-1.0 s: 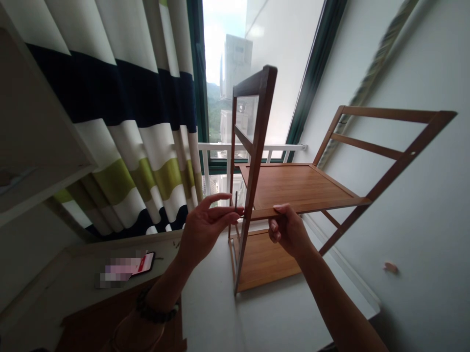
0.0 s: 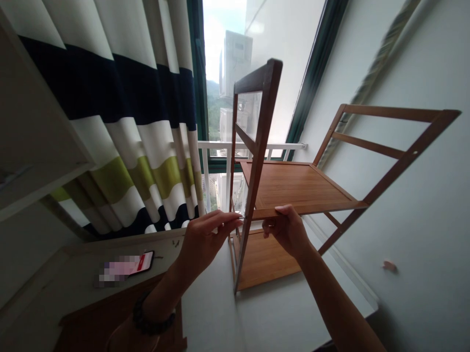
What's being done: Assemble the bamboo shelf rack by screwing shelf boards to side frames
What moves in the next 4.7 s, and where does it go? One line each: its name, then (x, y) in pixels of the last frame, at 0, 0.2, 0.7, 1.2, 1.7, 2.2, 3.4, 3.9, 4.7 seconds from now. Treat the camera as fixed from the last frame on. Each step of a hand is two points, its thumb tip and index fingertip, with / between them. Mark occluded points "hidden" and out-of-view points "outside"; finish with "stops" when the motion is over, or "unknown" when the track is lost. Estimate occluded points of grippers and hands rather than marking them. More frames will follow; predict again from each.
bamboo shelf board: (296, 188) (293, 190) (291, 188) (290, 191) (289, 198) (290, 198) (312, 177) (304, 188) (290, 199)
bamboo rack frame with ladder-shaped sides: (251, 191) (251, 193) (253, 193) (252, 194) (249, 193) (247, 189) (246, 188) (248, 189) (239, 190)
small metal hex key: (238, 217) (238, 220) (235, 204) (236, 212) (237, 220) (236, 214) (228, 210) (231, 211) hidden
left hand: (239, 227)/(241, 219) (237, 224)/(241, 221) (237, 218)/(234, 204) (232, 237)/(242, 232) (236, 230)/(237, 222) (237, 223)/(240, 212) (243, 223)/(242, 218) (245, 220)/(239, 226) (252, 219)/(246, 225)
right hand: (276, 209)/(274, 217) (274, 211)/(268, 222) (274, 211)/(259, 226) (274, 211)/(258, 222) (275, 212)/(267, 218) (276, 212)/(268, 219) (274, 206)/(275, 230) (276, 209)/(281, 231) (274, 211)/(283, 231)

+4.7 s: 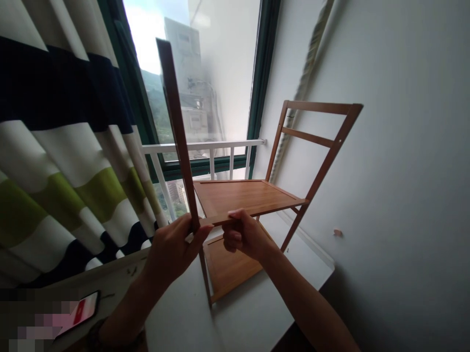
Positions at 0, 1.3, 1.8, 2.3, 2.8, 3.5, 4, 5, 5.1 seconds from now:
bamboo shelf board: (244, 198) (253, 190) (252, 198) (250, 203) (249, 202) (252, 187) (257, 185) (250, 217) (248, 223)
bamboo rack frame with ladder-shaped sides: (191, 198) (199, 196) (214, 200) (218, 204) (218, 204) (204, 196) (191, 197) (220, 190) (220, 190)
small metal hex key: hidden hidden hidden hidden (181, 276) (168, 259) (175, 268) (185, 279) (182, 283)
small dark screw: hidden hidden hidden (184, 256) (194, 262) (192, 230) (194, 246) (198, 268) (198, 270)
left hand: (206, 227)/(201, 234) (208, 224)/(200, 237) (209, 235)/(208, 242) (185, 259)/(191, 266) (194, 267)/(200, 266) (191, 241)/(192, 233) (185, 240)/(191, 236) (198, 270)/(201, 273) (197, 273)/(202, 275)
right hand: (230, 212)/(240, 231) (272, 200)/(273, 199) (274, 206)/(273, 206) (273, 207)/(273, 208) (272, 209)/(270, 208) (272, 196)/(271, 195) (275, 191)/(273, 189) (261, 230)/(262, 228) (262, 231)/(264, 231)

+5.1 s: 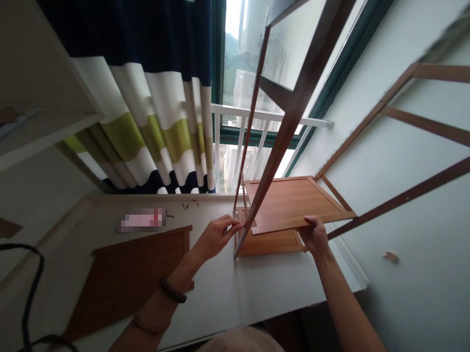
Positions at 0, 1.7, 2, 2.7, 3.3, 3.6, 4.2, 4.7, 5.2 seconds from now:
bamboo shelf board: (292, 203) (273, 224) hidden hidden (277, 216) (278, 218) (278, 217) (292, 218) (295, 215)
small metal hex key: (228, 229) (222, 247) (232, 245) (229, 229) (230, 233) (231, 231) (233, 234) (234, 235) hidden
small dark screw: (241, 225) (236, 243) (243, 240) (240, 231) (242, 231) (242, 233) (245, 234) stops
left hand: (241, 226)/(242, 230) (235, 248)/(232, 251) (243, 243)/(242, 245) (241, 235)/(240, 234) (240, 236)/(241, 233) (241, 237)/(240, 232) (244, 238)/(246, 232) (244, 239)/(248, 232) (245, 238)/(250, 232)
right hand: (305, 217)/(307, 217) (282, 234)/(284, 233) unknown

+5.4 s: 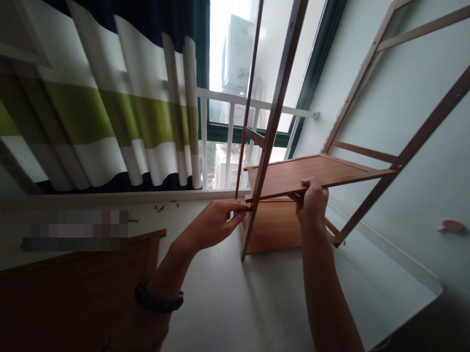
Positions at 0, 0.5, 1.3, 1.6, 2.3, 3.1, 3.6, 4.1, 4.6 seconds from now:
bamboo shelf board: (310, 174) (291, 184) (297, 195) (291, 198) (298, 190) (295, 195) stops
small dark screw: (249, 206) (250, 201) (247, 212) (246, 213) (245, 211) (245, 214) stops
left hand: (248, 214)/(254, 210) (247, 196)/(248, 207) (247, 210)/(250, 216) (245, 210)/(249, 220) (245, 208)/(247, 216) (244, 218)/(247, 216) (245, 222)/(249, 217) (247, 220)/(246, 219) (248, 221)/(246, 220)
right hand: (303, 180)/(309, 180) (304, 192)/(307, 194) (307, 204)/(310, 206) (307, 205)/(310, 204) (308, 202)/(311, 205) (303, 207)/(306, 208) stops

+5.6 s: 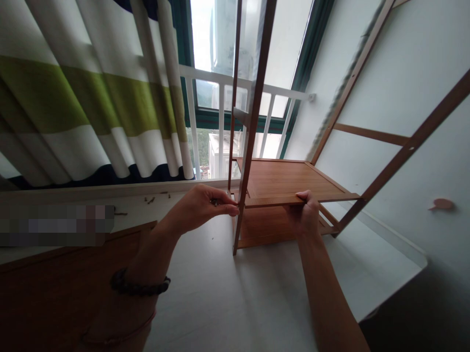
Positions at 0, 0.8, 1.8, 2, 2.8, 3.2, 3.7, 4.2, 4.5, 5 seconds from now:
left hand: (241, 212)/(239, 211) (241, 212)/(237, 213) (242, 213)/(237, 213) (242, 212)/(238, 212) (243, 207)/(243, 207) (245, 207)/(242, 210) (243, 208)/(244, 207) (243, 208)/(240, 207) (229, 206)/(236, 206) (239, 208)/(239, 205)
right hand: (298, 194)/(302, 196) (299, 193)/(304, 197) (299, 193)/(303, 196) (300, 194)/(304, 195) (300, 193)/(303, 195) (300, 193)/(302, 194) (291, 192)/(293, 194) stops

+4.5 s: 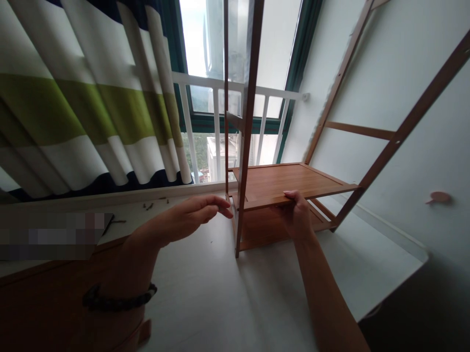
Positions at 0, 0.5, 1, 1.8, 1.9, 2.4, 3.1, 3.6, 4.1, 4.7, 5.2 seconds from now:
small metal hex key: hidden hidden hidden hidden hidden hidden (226, 209) (230, 204) (230, 193) (230, 213) (230, 201)
left hand: (224, 209)/(231, 209) (233, 211)/(233, 208) (235, 209)/(237, 206) (230, 212)/(234, 205) (230, 211)/(233, 205) (234, 207)/(233, 201) (232, 206)/(231, 206) (230, 205)/(226, 209) (233, 205)/(232, 198) (232, 212)/(233, 202) (230, 198)/(229, 200)

